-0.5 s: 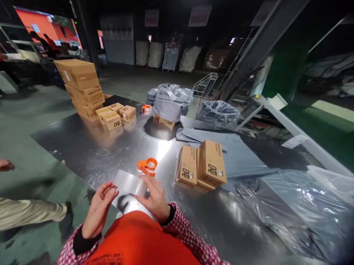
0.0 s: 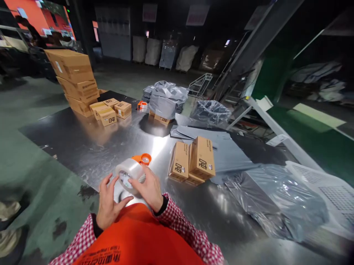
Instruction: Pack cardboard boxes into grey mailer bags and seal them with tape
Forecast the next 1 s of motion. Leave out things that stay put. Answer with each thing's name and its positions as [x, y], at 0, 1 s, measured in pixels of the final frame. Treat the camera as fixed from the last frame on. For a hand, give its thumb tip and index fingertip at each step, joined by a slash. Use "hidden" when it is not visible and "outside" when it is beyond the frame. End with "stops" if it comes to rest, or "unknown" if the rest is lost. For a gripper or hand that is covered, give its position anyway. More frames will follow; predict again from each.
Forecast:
clear tape roll: [129, 177] [121, 178]
left hand: [130, 195]/[120, 177] [133, 193]/[131, 185]
right hand: [129, 178]/[136, 165] [132, 185]/[136, 185]

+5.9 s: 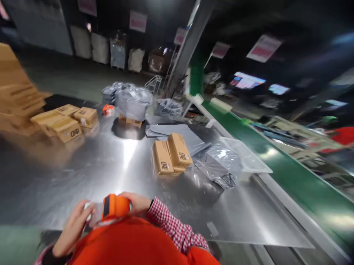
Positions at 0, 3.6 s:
clear tape roll: [95, 213] [169, 192]
orange tape dispenser: [116, 207] [169, 193]
left hand: [96, 203]/[92, 211] [171, 193]/[172, 187]
right hand: [119, 224]/[113, 208] [173, 191]/[166, 192]

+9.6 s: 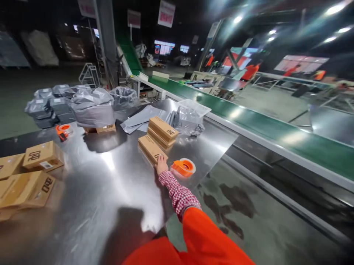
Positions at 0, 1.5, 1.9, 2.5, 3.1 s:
long narrow cardboard box: [152, 149] [150, 161] stops
right hand: [155, 164]/[158, 157] [152, 177]/[156, 169] stops

